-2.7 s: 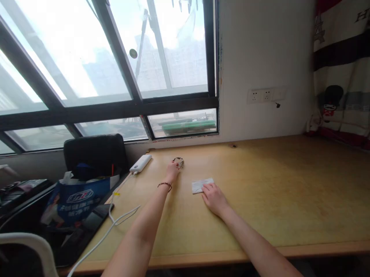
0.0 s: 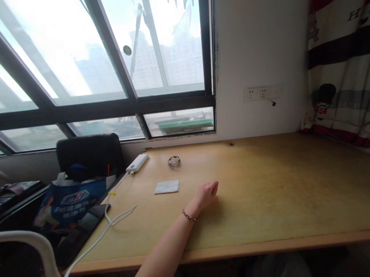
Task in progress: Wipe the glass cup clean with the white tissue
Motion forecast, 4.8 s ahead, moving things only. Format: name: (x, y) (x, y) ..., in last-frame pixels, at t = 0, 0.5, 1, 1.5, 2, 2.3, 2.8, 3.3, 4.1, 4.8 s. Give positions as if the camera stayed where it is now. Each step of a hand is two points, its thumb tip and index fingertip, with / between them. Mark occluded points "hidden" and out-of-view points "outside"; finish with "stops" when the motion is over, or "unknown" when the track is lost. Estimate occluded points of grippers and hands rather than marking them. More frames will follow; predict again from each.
left hand: (217, 186)/(218, 189) (215, 186)/(217, 189) (213, 181)/(215, 183) (210, 176)/(218, 179) (215, 179)/(219, 183) (216, 180)/(219, 184) (216, 181)/(219, 185) (216, 180)/(219, 185) (216, 180)/(219, 186) (215, 180)/(216, 187)

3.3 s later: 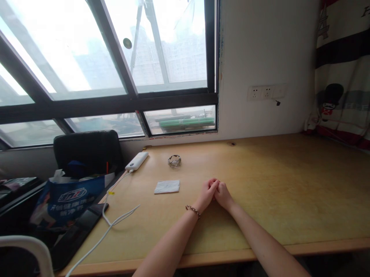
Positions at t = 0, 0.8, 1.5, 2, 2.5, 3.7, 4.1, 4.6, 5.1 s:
white tissue: (167, 187) (167, 187) (167, 187) (167, 186) (214, 180) (219, 174) (216, 176) stops
left hand: (218, 181)/(221, 186) (218, 181)/(221, 187) (217, 181)/(217, 188) (194, 178)/(189, 176) (213, 187)/(213, 183) (208, 173)/(208, 172) (209, 176)/(208, 177) (179, 167)/(175, 160) (181, 168)/(180, 164)
right hand: (211, 184)/(209, 191) (211, 184)/(209, 191) (212, 183)/(211, 190) (214, 179)/(217, 190) (221, 175)/(220, 177) (222, 173)/(216, 171) (217, 179)/(217, 175) (219, 176)/(219, 176) (220, 175)/(217, 175)

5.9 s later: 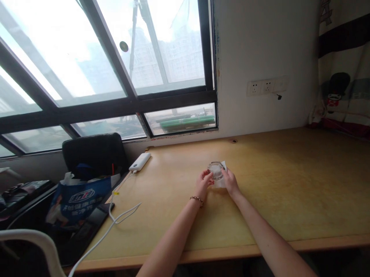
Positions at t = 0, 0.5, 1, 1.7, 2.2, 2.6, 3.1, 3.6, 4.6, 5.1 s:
white tissue: (219, 175) (217, 177) (218, 178) (216, 183) (214, 184) (218, 179) (217, 183) (220, 184) (220, 182) (219, 185)
left hand: (212, 173)/(211, 172) (211, 175)/(205, 176) (214, 176)/(206, 177) (213, 178)/(207, 179) (209, 174)/(211, 174) (218, 181)/(217, 173) (211, 175)/(213, 171) (217, 179)/(217, 174) (212, 175)/(214, 174) (219, 182)/(215, 173)
right hand: (221, 169)/(218, 169) (223, 169)/(218, 169) (220, 172)/(220, 177) (218, 174)/(219, 180) (216, 174)/(216, 182) (216, 175)/(215, 180) (217, 173)/(217, 179) (220, 174)/(219, 177) (219, 174)/(219, 178) (220, 171)/(218, 179)

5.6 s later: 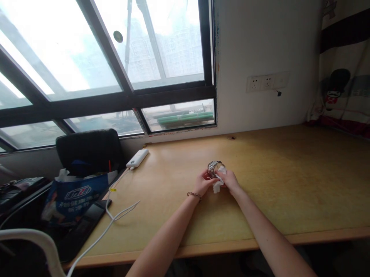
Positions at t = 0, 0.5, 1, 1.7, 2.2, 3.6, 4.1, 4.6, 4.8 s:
clear glass cup: (216, 169) (213, 169) (213, 168) (212, 168) (211, 172) (209, 172) (209, 173) (213, 175) (215, 172)
left hand: (219, 180)/(216, 171) (214, 174)/(214, 170) (213, 173)/(213, 168) (213, 174)/(212, 167) (209, 170)/(214, 172) (207, 170)/(213, 175) (209, 171)/(213, 177) (207, 171)/(215, 179) (218, 179)/(217, 176)
right hand: (216, 171)/(217, 175) (222, 164)/(218, 171) (217, 171)/(218, 174) (219, 167)/(218, 177) (220, 168)/(220, 178) (217, 168)/(217, 176) (216, 171)/(217, 181) (217, 172)/(218, 178) (221, 169)/(219, 179)

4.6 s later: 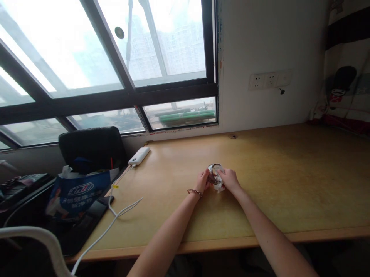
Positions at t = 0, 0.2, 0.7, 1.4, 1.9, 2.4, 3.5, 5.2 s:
white tissue: (217, 179) (221, 178) (216, 182) (222, 175) (225, 166) (225, 174) (223, 167) hidden
left hand: (209, 169)/(217, 177) (220, 177)/(219, 174) (212, 171)/(214, 178) (218, 179)/(217, 182) (219, 176)/(216, 167) (219, 176)/(214, 173) (220, 176)/(216, 172) (221, 174)/(219, 178)
right hand: (219, 170)/(219, 176) (223, 167)/(220, 178) (216, 172)/(215, 178) (219, 170)/(221, 173) (227, 168)/(227, 169) (223, 166)/(223, 172) (226, 170)/(226, 168) unknown

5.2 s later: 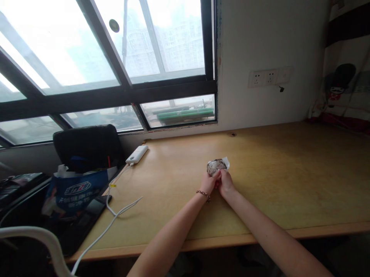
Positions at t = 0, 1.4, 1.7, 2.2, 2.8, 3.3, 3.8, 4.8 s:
clear glass cup: (216, 167) (212, 171) (211, 171) (210, 167) (217, 170) (222, 171) (216, 168) (216, 170)
white tissue: hidden (207, 167) (208, 168) (203, 160) (199, 162) (217, 166) (208, 162) (213, 166)
left hand: (220, 172)/(218, 177) (207, 170)/(208, 171) (213, 172)/(214, 174) (204, 172)/(204, 164) (204, 165)/(203, 164) (219, 174)/(222, 165) (208, 165)/(212, 165) (207, 174)/(212, 160)

